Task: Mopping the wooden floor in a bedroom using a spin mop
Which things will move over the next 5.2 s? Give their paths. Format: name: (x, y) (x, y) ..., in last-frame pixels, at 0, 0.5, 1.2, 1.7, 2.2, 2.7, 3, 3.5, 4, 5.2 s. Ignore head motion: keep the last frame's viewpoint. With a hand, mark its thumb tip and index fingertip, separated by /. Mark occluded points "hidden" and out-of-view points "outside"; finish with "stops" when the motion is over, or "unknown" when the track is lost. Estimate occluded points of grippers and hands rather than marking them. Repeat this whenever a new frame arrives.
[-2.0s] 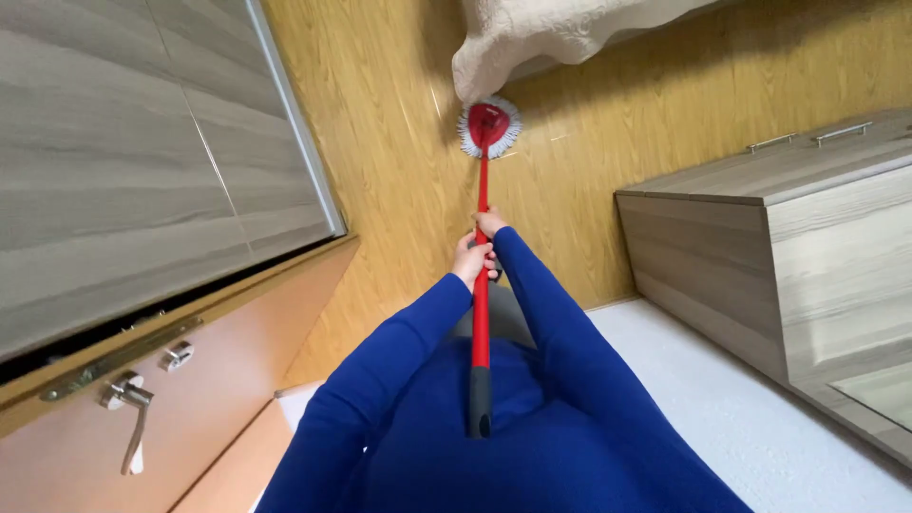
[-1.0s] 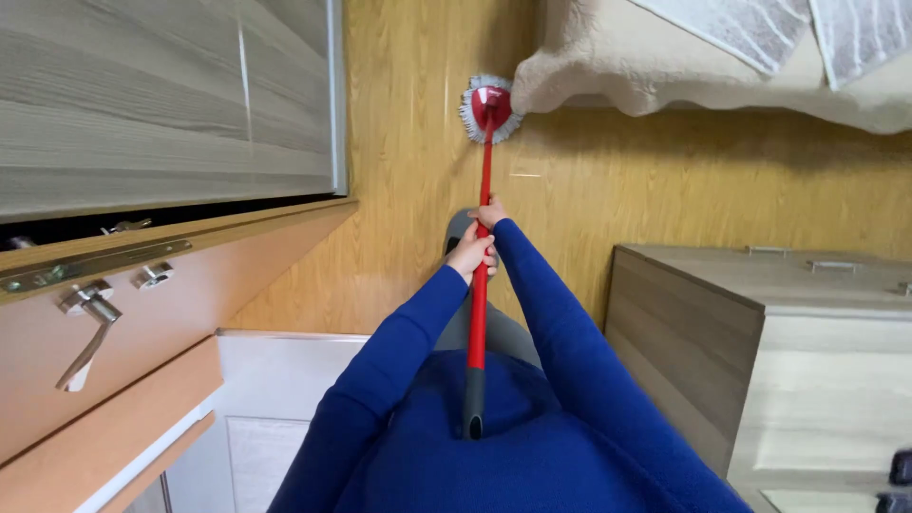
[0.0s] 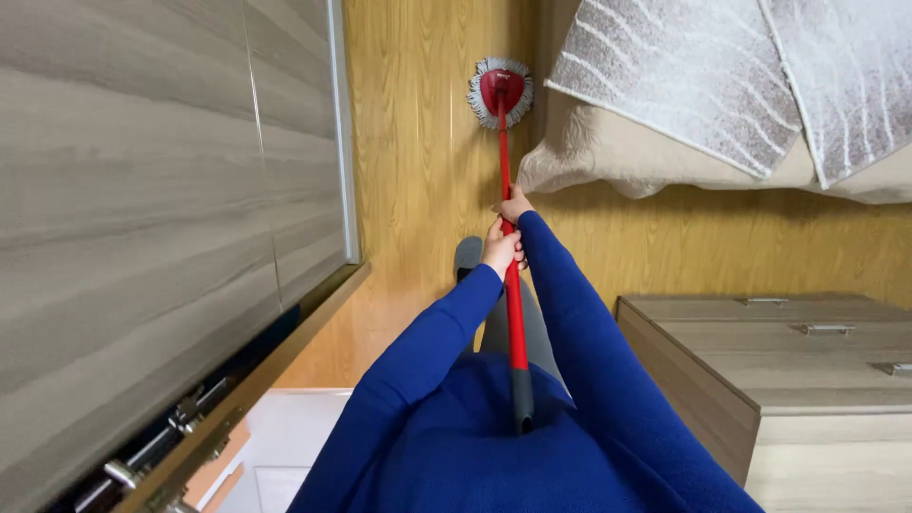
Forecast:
red spin mop: (504, 174) (505, 98) outside outside outside outside outside outside outside outside
left hand: (521, 232)/(500, 218) (526, 148)/(506, 138) (532, 4)/(511, 5) outside outside outside outside outside outside outside
right hand: (486, 207)/(503, 186) (489, 138)/(506, 116) (497, 14)/outside outside outside outside outside outside outside outside

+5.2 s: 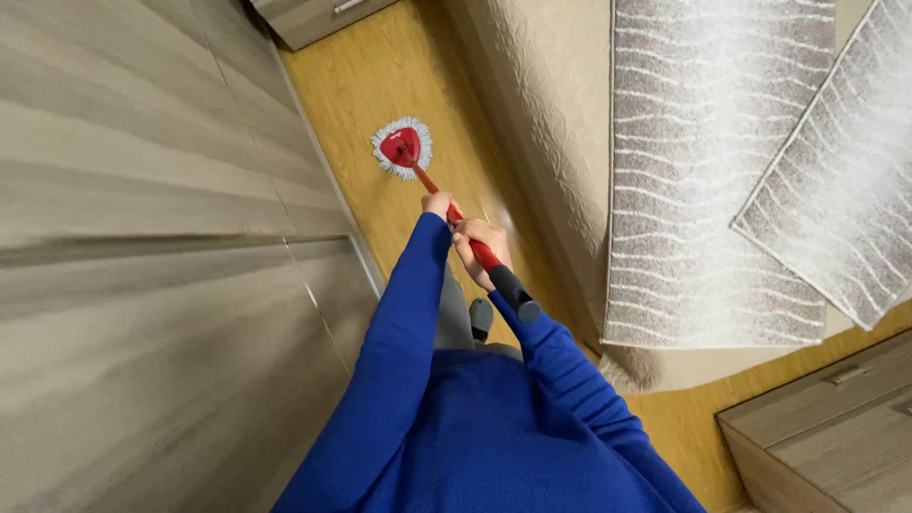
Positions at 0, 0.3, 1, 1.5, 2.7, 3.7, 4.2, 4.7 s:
red spin mop: (430, 185) (426, 230) (404, 195) (350, 115) (383, 205) (459, 190) (425, 97) (398, 48)
left hand: (452, 199)/(449, 195) (447, 230)/(445, 233) (433, 202)/(422, 199) (383, 138)/(371, 142) (415, 212)/(410, 210) (491, 210)/(477, 201) (458, 135)/(440, 130) (426, 95)/(413, 89)
right hand: (452, 230)/(463, 250) (455, 295)/(467, 312) (427, 247)/(433, 262) (348, 139)/(356, 157) (397, 255)/(410, 267) (487, 243)/(486, 257) (439, 124)/(439, 139) (400, 65)/(402, 83)

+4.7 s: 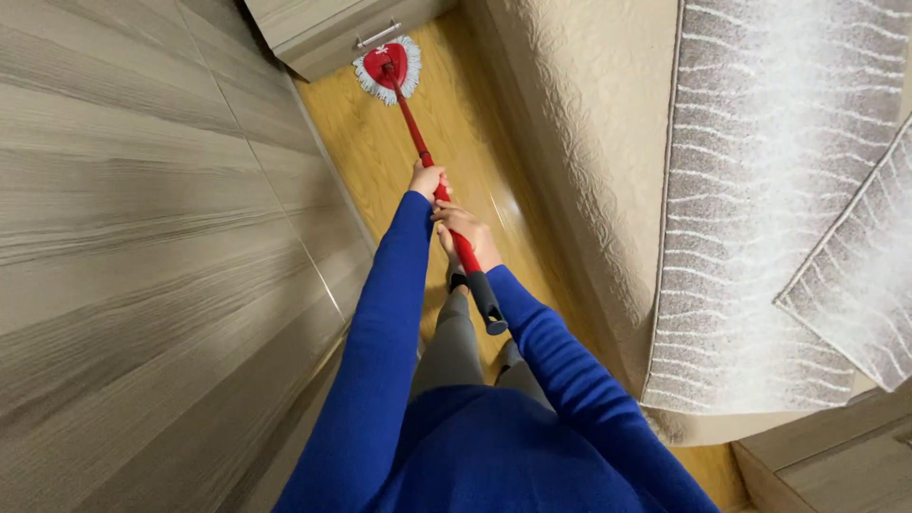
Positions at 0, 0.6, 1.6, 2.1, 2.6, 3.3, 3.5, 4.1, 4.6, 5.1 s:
red spin mop: (422, 151) (468, 236) (550, 384) (525, 305) (526, 308) (596, 444) (606, 473) (568, 453) (508, 400) (505, 412)
left hand: (446, 173)/(430, 160) (482, 232)/(475, 226) (556, 367)/(543, 355) (527, 291)/(511, 277) (529, 296)/(510, 278) (582, 388)/(579, 387) (593, 413)/(589, 407) (561, 408)/(547, 397) (510, 359)/(486, 350) (505, 370)/(485, 357)
right hand: (436, 221)/(437, 232) (495, 333)/(496, 339) (590, 498)/(583, 500) (558, 409)/(552, 413) (560, 414)/(556, 416) outside outside outside outside outside

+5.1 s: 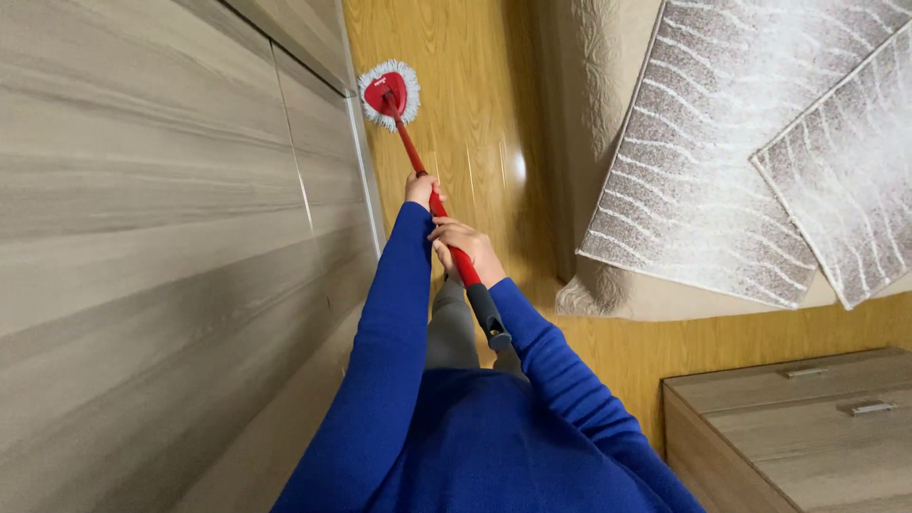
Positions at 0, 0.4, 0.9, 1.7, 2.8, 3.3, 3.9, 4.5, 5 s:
red spin mop: (418, 167) (433, 232) (444, 299) (444, 363) (536, 427) (495, 350) (449, 261) (487, 323) (551, 414)
left hand: (439, 177)/(423, 167) (448, 228)/(444, 220) (460, 283)/(451, 272) (464, 335)/(449, 318) (547, 398)/(520, 375) (506, 330)/(484, 311) (461, 257)/(445, 244) (499, 314)/(480, 295) (553, 392)/(535, 363)
right hand: (432, 238)/(437, 250) (461, 316)/(466, 325) (479, 408)/(483, 413) (469, 489)/(473, 491) outside (528, 473)/(523, 476) (458, 371)/(457, 377) (504, 452)/(503, 453) outside

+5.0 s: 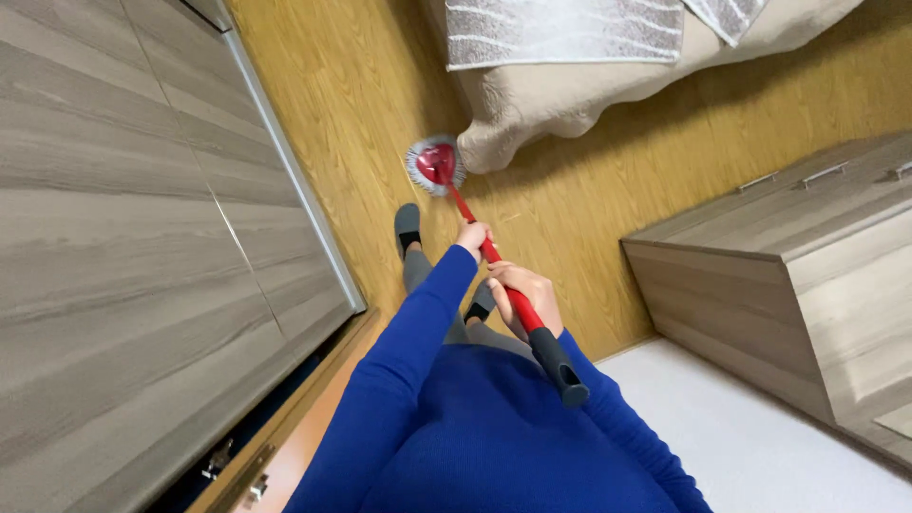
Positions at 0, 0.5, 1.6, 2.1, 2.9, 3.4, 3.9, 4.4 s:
red spin mop: (466, 212) (483, 212) (417, 28) outside outside outside outside outside
left hand: (491, 234)/(471, 219) (501, 228)/(481, 219) (451, 84)/(431, 82) (428, 9)/(408, 11) outside outside outside outside
right hand: (491, 281)/(490, 292) (510, 283)/(505, 292) (417, 39)/(420, 63) outside outside outside outside outside

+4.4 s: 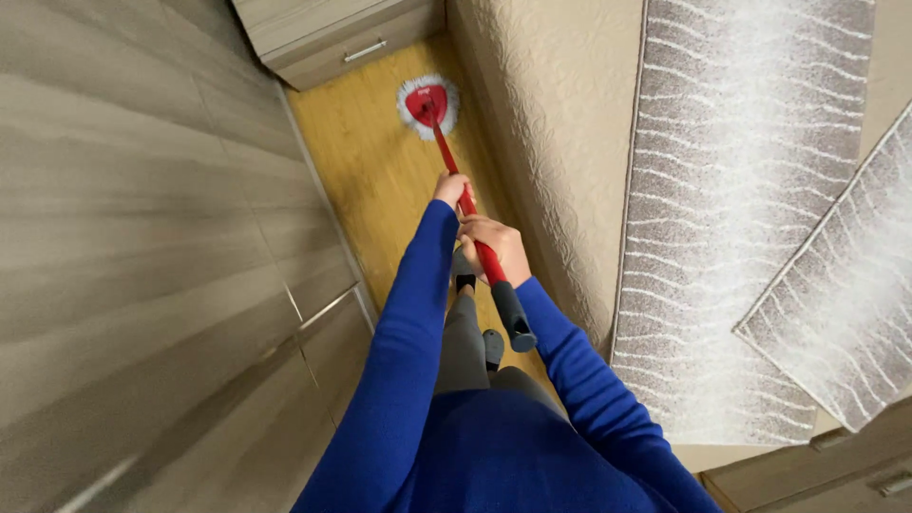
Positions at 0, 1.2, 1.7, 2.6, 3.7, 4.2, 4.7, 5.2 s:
red spin mop: (450, 165) (422, 300) (352, 216) (310, 163) (390, 316) (410, 366) (426, 407) (443, 451)
left hand: (469, 181)/(461, 175) (451, 296)/(427, 281) (388, 228)/(369, 217) (356, 184)/(348, 178) (419, 303)/(416, 299) (435, 340)/(434, 339) (454, 380)/(432, 358) (466, 419)/(449, 396)
right hand: (455, 237)/(462, 249) (449, 406)/(456, 411) (347, 297)/(358, 306) (279, 217)/(295, 232) (408, 415)/(420, 420) (431, 482)/(444, 485) outside outside

